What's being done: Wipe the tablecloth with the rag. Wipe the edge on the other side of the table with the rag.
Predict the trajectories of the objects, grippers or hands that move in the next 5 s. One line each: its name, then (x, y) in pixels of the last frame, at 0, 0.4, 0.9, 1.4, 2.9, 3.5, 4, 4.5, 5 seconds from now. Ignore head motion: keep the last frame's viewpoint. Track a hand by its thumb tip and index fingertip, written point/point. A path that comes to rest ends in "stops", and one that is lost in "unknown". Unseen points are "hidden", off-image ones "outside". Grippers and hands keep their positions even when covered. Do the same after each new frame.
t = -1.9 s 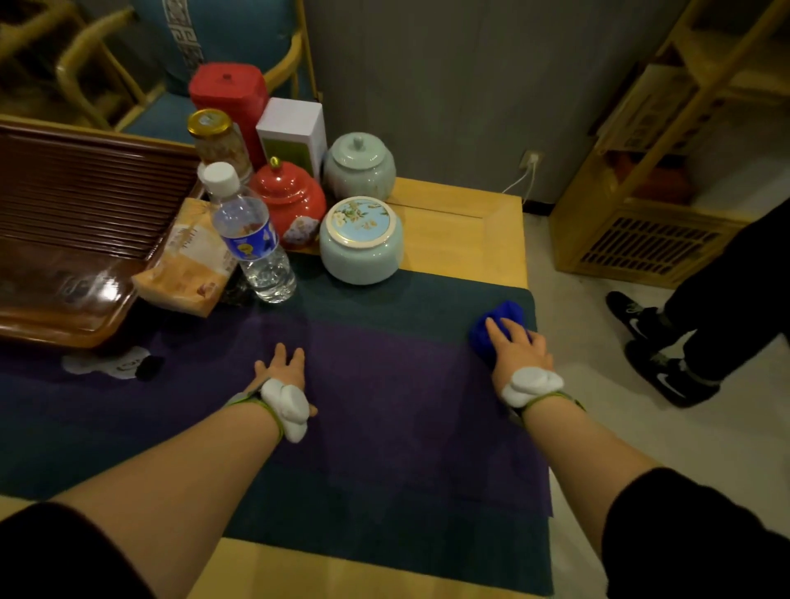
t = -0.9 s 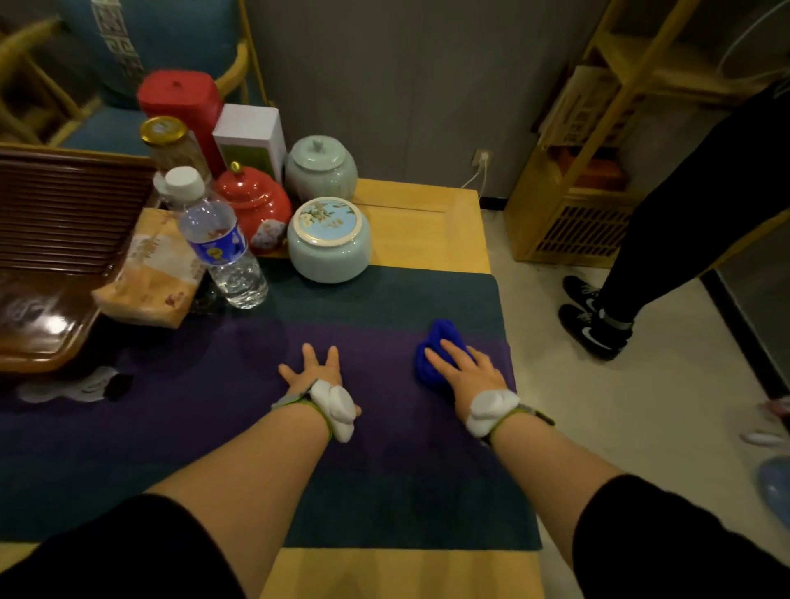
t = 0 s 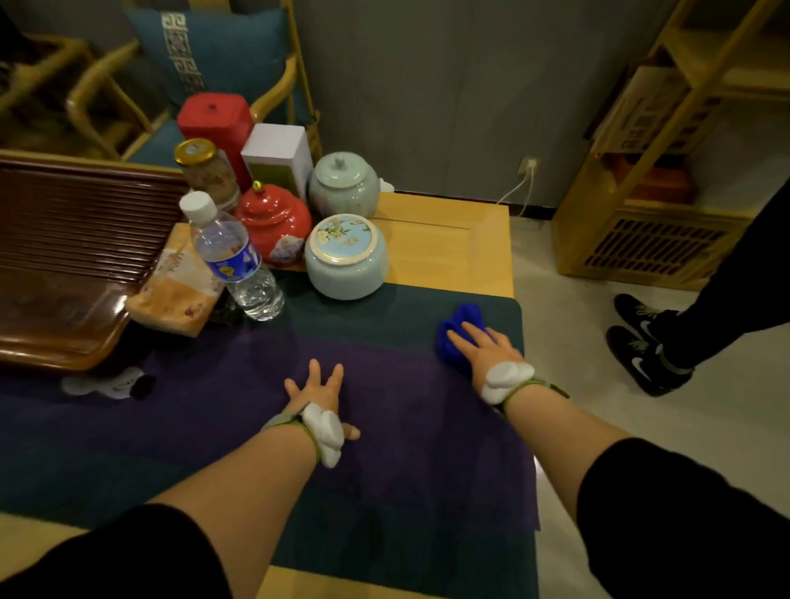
blue rag: (459, 333) (392, 342) (486, 304) (412, 286) (417, 236) (417, 239) (411, 242) (419, 222) (404, 207)
left hand: (359, 433)/(337, 363) (362, 437)/(339, 366) (349, 395)/(338, 353) (380, 251)/(349, 210) (371, 253)/(346, 216) (368, 245)/(346, 213) (374, 190)/(359, 151) (367, 201)/(360, 160) (363, 203)/(359, 159)
right hand: (478, 382)/(451, 328) (410, 394)/(381, 342) (491, 334)/(477, 293) (433, 299)/(413, 268) (407, 270)/(395, 237) (416, 262)/(400, 244) (416, 264)/(394, 245) (406, 238)/(400, 212) (393, 245)/(375, 206)

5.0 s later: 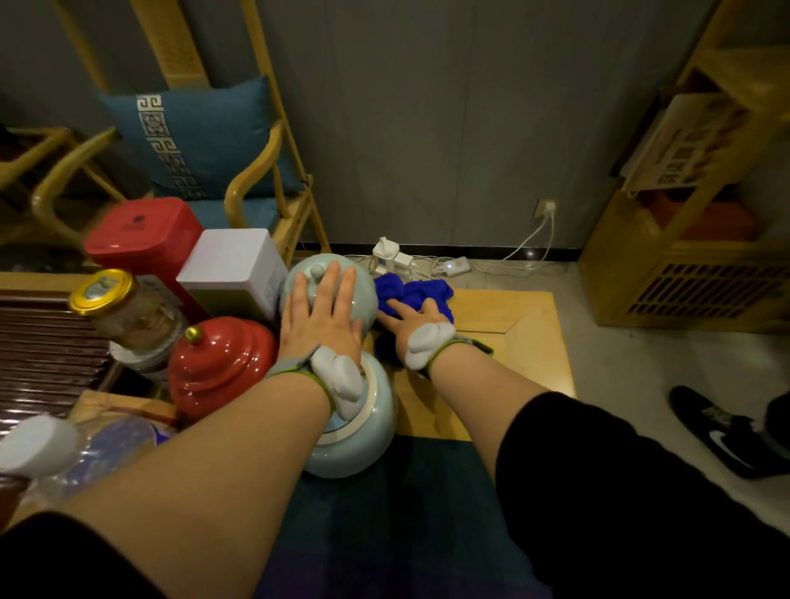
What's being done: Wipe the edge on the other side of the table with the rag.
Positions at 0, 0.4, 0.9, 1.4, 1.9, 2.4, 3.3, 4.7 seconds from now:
blue rag: (412, 306) (420, 315) (472, 306) (468, 306) (433, 314) (436, 316) (517, 306) (542, 318)
left hand: (355, 318)/(345, 263) (354, 315)/(345, 262) (357, 315)/(344, 262) (355, 316)/(344, 261) (356, 316)/(343, 261) (355, 314)/(344, 262) (354, 312)/(347, 259) (484, 376)/(467, 334)
right hand: (401, 359)/(374, 306) (382, 353)/(381, 316) (442, 328)/(447, 297) (440, 329)/(440, 300) (413, 343)/(407, 312) (411, 351)/(405, 319) (491, 326)/(493, 297) (533, 337)/(539, 303)

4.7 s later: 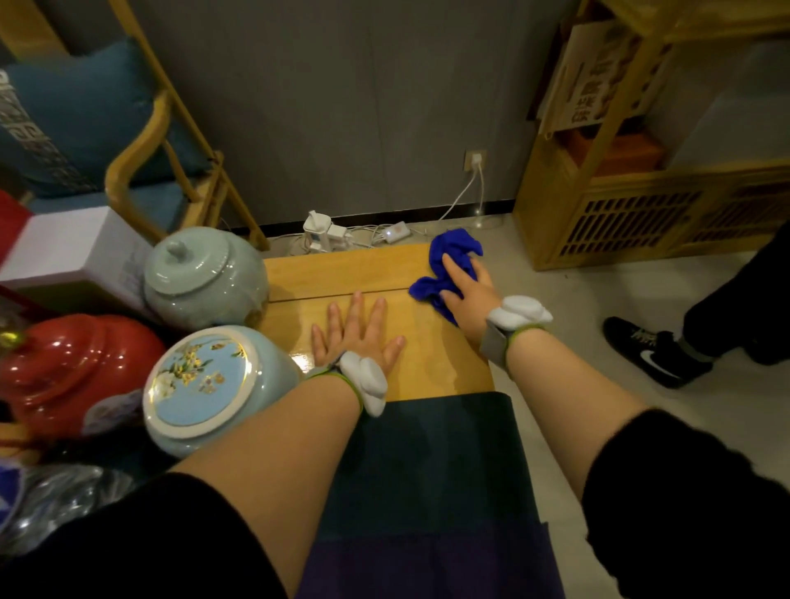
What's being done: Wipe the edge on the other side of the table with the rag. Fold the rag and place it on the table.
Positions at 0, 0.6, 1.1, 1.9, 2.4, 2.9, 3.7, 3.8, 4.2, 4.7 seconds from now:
blue rag: (449, 267) (453, 284) (454, 300) (454, 292) (448, 278) (452, 293) (497, 348) (487, 391) (462, 573) hidden
left hand: (397, 334)/(377, 294) (397, 332)/(377, 294) (397, 332)/(378, 293) (396, 332)/(377, 293) (396, 332)/(378, 292) (397, 331)/(379, 292) (438, 360)/(415, 308) (442, 371)/(419, 306) (394, 489)/(379, 460) unknown
right hand: (442, 287)/(446, 251) (450, 301)/(469, 256) (451, 310)/(478, 269) (448, 305)/(475, 266) (444, 287)/(473, 253) (448, 301)/(474, 267) (483, 379)/(478, 300) (474, 392)/(461, 328) (464, 499)/(435, 469) unknown

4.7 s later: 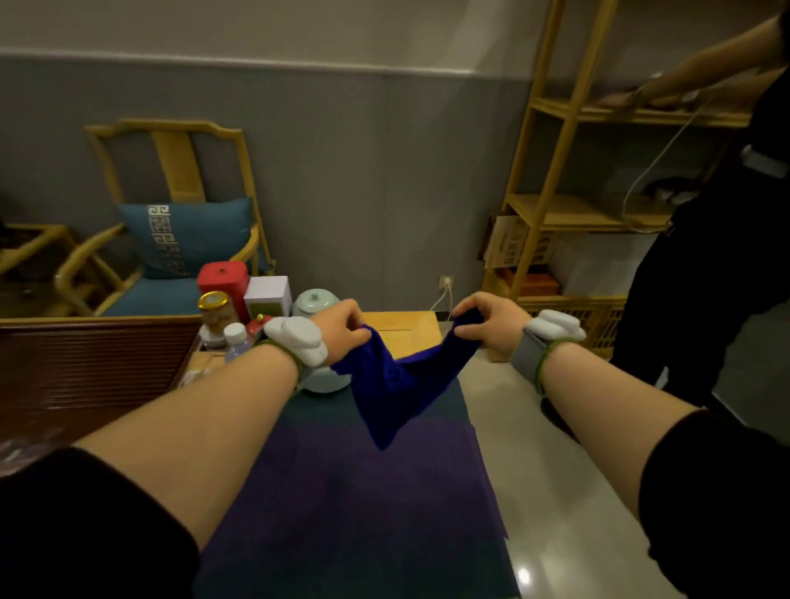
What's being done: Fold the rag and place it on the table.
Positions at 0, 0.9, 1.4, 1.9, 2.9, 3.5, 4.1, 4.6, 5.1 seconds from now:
blue rag: (397, 380) (445, 468) (347, 435) (336, 371) (332, 519) (340, 494) (328, 499) (351, 478) (338, 420)
left hand: (367, 331)/(359, 329) (407, 443)/(409, 415) (267, 406)/(278, 396) (238, 311)/(262, 305) (238, 505)/(255, 497) (264, 454)/(263, 452) (324, 530)/(325, 541) (300, 485)/(296, 487) (280, 414)/(291, 397)
right hand: (454, 331)/(452, 317) (427, 331)/(406, 299) (438, 309)/(434, 277) (455, 282)/(460, 280) (421, 500)/(422, 497) (403, 449)/(404, 432) (340, 456)/(342, 444) (365, 425)/(368, 411) (390, 412)/(382, 403)

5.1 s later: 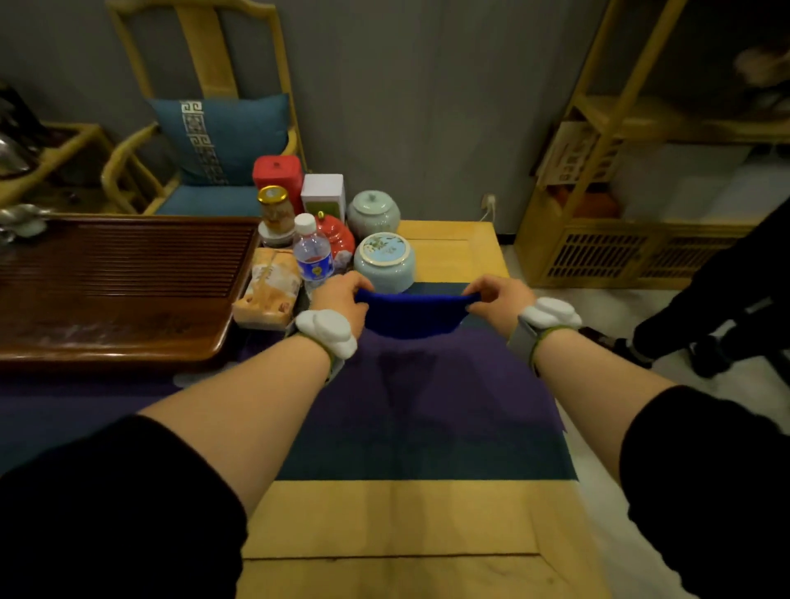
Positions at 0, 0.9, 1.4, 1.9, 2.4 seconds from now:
blue rag: (416, 314) (416, 417) (415, 423) (501, 494) (559, 552)
left hand: (360, 303)/(369, 288) (370, 398)/(369, 391) (373, 421)/(364, 427) (448, 467)/(438, 465) (512, 500)/(502, 496)
right hand: (468, 310)/(462, 300) (453, 398)/(456, 389) (448, 411)/(456, 404) (536, 532)/(542, 529) (584, 588)/(604, 586)

